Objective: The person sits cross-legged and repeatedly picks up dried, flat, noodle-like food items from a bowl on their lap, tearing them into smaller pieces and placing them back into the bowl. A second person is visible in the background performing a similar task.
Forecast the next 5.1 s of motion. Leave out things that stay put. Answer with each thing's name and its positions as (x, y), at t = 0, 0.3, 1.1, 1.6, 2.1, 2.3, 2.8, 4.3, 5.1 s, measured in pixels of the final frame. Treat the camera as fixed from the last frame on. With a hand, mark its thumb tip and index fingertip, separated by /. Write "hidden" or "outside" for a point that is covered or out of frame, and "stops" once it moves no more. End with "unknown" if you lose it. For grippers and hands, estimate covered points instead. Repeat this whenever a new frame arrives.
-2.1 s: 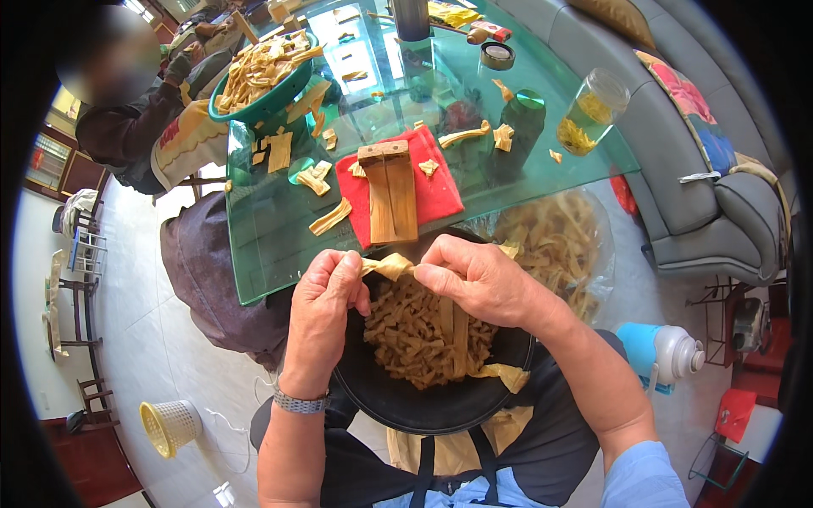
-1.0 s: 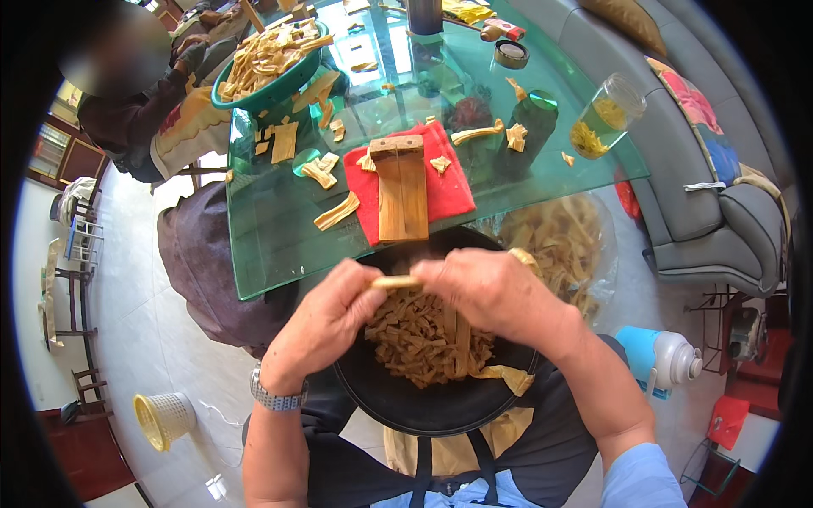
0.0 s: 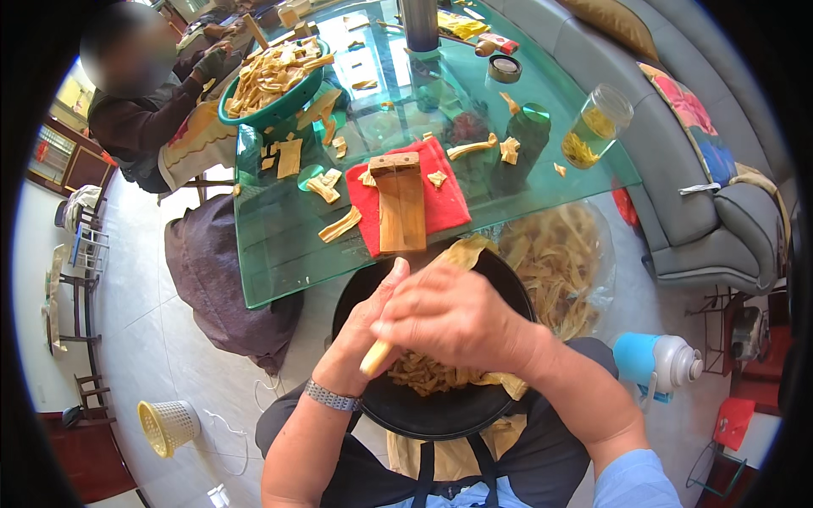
long pale yellow tofu skin strip: (379, 354) (423, 259) (429, 306) (424, 321) (409, 340) (407, 310) (409, 270) (405, 283) (403, 363)
left hand: (386, 252)/(426, 266) (415, 265)/(423, 268) (430, 312)/(441, 307) (408, 329)/(405, 341) (393, 323)/(398, 336) (364, 304)/(382, 306) (421, 291)/(427, 282) (409, 298)/(417, 277) (387, 308)/(432, 343)
right hand: (406, 340)/(390, 330) (389, 379)/(381, 367) (446, 373)/(402, 260) (450, 314)/(445, 307) (430, 360)/(454, 340) (436, 313)/(449, 309) (422, 294)/(403, 268) (419, 313)/(428, 290) (434, 347)/(431, 339)

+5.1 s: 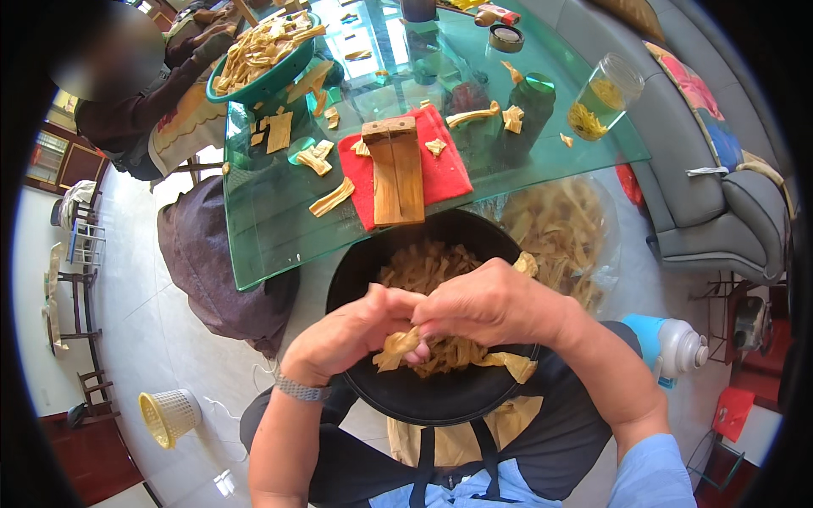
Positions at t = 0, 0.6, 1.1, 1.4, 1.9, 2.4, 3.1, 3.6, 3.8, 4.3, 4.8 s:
long pale yellow tofu skin strip: (400, 345) (414, 334) (404, 190) (408, 196) (400, 200) (378, 313) (388, 343) (410, 252) (396, 235) (412, 281) (435, 277)
left hand: (382, 286)/(432, 323) (401, 343)/(382, 351) (371, 196)/(376, 194) (376, 195)/(371, 197) (364, 213)/(385, 229) (367, 191)/(424, 197) (425, 216)/(427, 245) (402, 226)/(427, 233) (412, 228)/(423, 239) (456, 284)/(464, 293) (427, 280)/(429, 277)
right hand: (433, 328)/(430, 320) (449, 344)/(464, 327) (442, 192)/(437, 177) (435, 200)/(440, 194) (421, 215)/(413, 201) (403, 290)/(382, 285) (407, 321)/(388, 321) (417, 327)/(393, 324) (415, 324)/(395, 320) (420, 303)/(419, 289) (436, 250)/(447, 259)

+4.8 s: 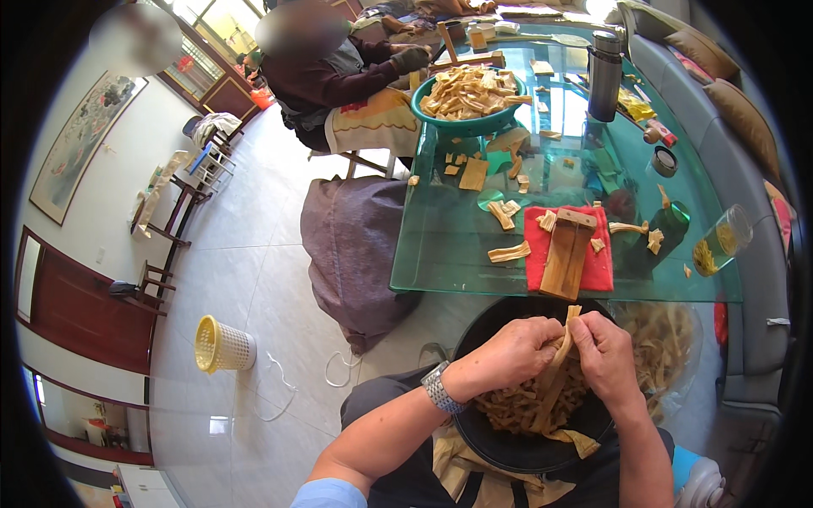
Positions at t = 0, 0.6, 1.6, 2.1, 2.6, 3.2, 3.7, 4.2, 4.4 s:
long pale yellow tofu skin strip: (563, 345) (552, 341) (548, 328) (551, 321) (550, 318) (621, 356) (513, 421) (534, 349) (544, 339)
left hand: (556, 345)/(557, 344) (548, 334)/(559, 322) (540, 338)/(551, 330) (540, 333)/(555, 307) (533, 305)/(523, 323) (542, 362)/(551, 337) (510, 435)/(494, 429) (507, 342)/(507, 345) (488, 311)/(500, 311)
right hand: (574, 325)/(578, 335) (559, 324)/(554, 341) (563, 323)/(557, 332) (561, 318)/(559, 324) (577, 315)/(572, 328) (545, 348)/(541, 343) (522, 424)/(545, 433) (565, 367)/(567, 386) (580, 360)/(587, 384)

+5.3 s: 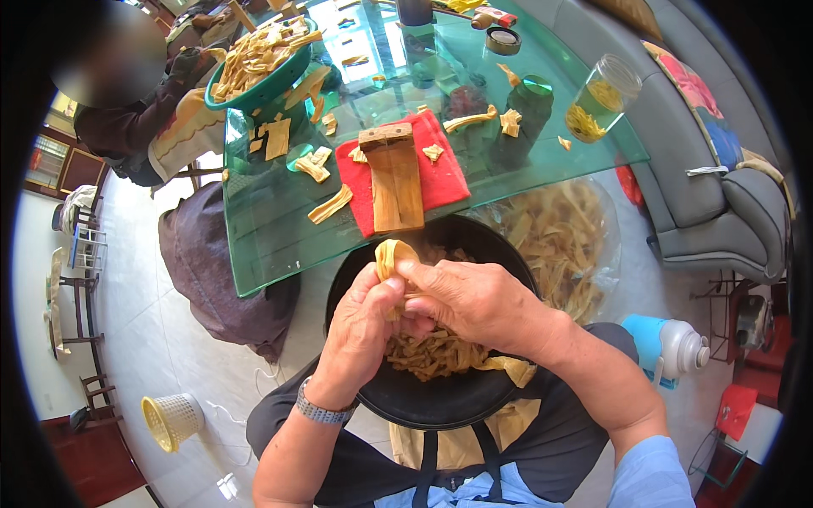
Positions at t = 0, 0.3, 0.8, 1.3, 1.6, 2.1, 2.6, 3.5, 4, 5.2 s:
long pale yellow tofu skin strip: (394, 258) (398, 283) (393, 277) (428, 288) (445, 329) (424, 303) (425, 316) (402, 221) (418, 186) (386, 241)
left hand: (394, 275)/(414, 269) (396, 293)/(417, 273) (399, 296)/(394, 274) (413, 317)/(418, 292) (418, 350)/(407, 345) (419, 334)/(394, 337) (413, 345)/(379, 358) (371, 220)/(377, 216) (375, 199)/(371, 204) (325, 234)/(338, 231)
right hand: (417, 310)/(398, 257) (409, 294)/(411, 277) (416, 295)/(422, 275) (426, 294)/(432, 298) (454, 331)/(455, 329) (447, 293)/(452, 294) (456, 316)/(447, 302) (438, 227)/(436, 220) (437, 189)/(455, 195) (432, 246)/(451, 260)

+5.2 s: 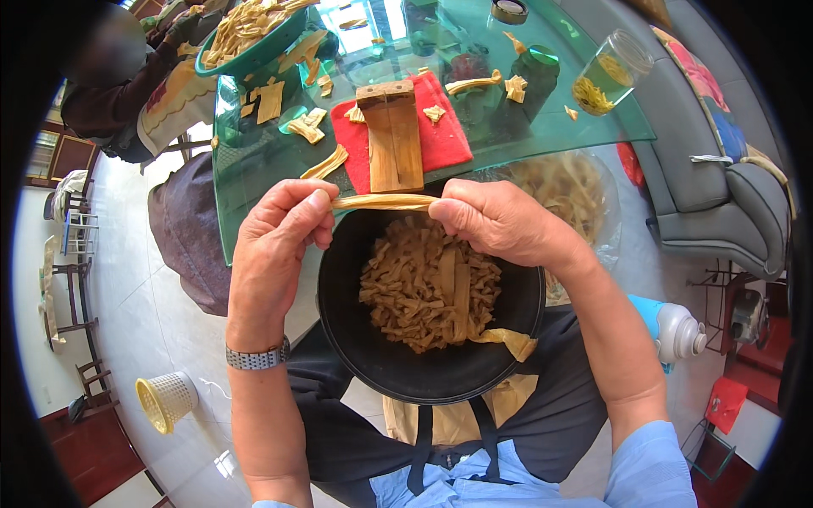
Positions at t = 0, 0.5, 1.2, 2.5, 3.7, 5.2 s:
long pale yellow tofu skin strip: (384, 202) (451, 156) (386, 217) (433, 243) (422, 281) (411, 195)
left hand: (317, 194)/(332, 191) (400, 249)/(409, 231) (375, 220)/(391, 206) (421, 277)/(423, 246) (426, 305)/(411, 312) (383, 198)/(384, 201)
right hand: (433, 208)/(452, 224) (506, 145)/(447, 163) (416, 246)/(406, 186) (428, 263)/(426, 262) (449, 276)/(447, 267) (443, 204)/(440, 190)

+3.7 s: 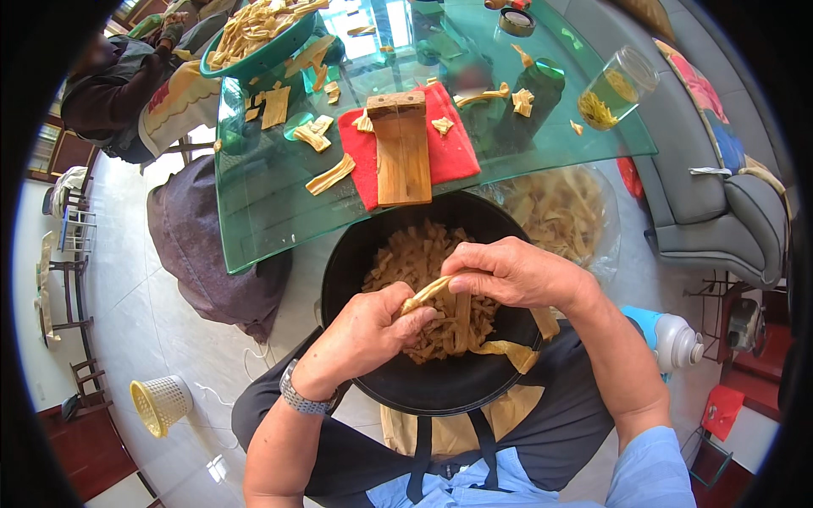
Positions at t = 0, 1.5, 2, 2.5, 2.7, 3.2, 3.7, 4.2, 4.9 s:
long pale yellow tofu skin strip: (427, 293) (418, 207) (407, 161) (404, 181) (432, 218) (489, 255) (440, 318) (391, 293) (427, 294)
left hand: (430, 317)/(414, 323) (390, 209)/(391, 212) (382, 154)/(381, 165) (411, 217)/(405, 200) (464, 253)/(458, 239) (492, 312)/(480, 332) (447, 302)/(454, 334) (376, 245)/(401, 254) (455, 314)/(459, 320)
right hand: (454, 289)/(451, 280) (450, 217)/(447, 202) (432, 163)/(454, 169) (425, 192)/(423, 211) (423, 194)/(403, 216) (469, 173)/(457, 194) (462, 234)/(467, 226) (418, 331)/(389, 324) (421, 269)/(420, 266)

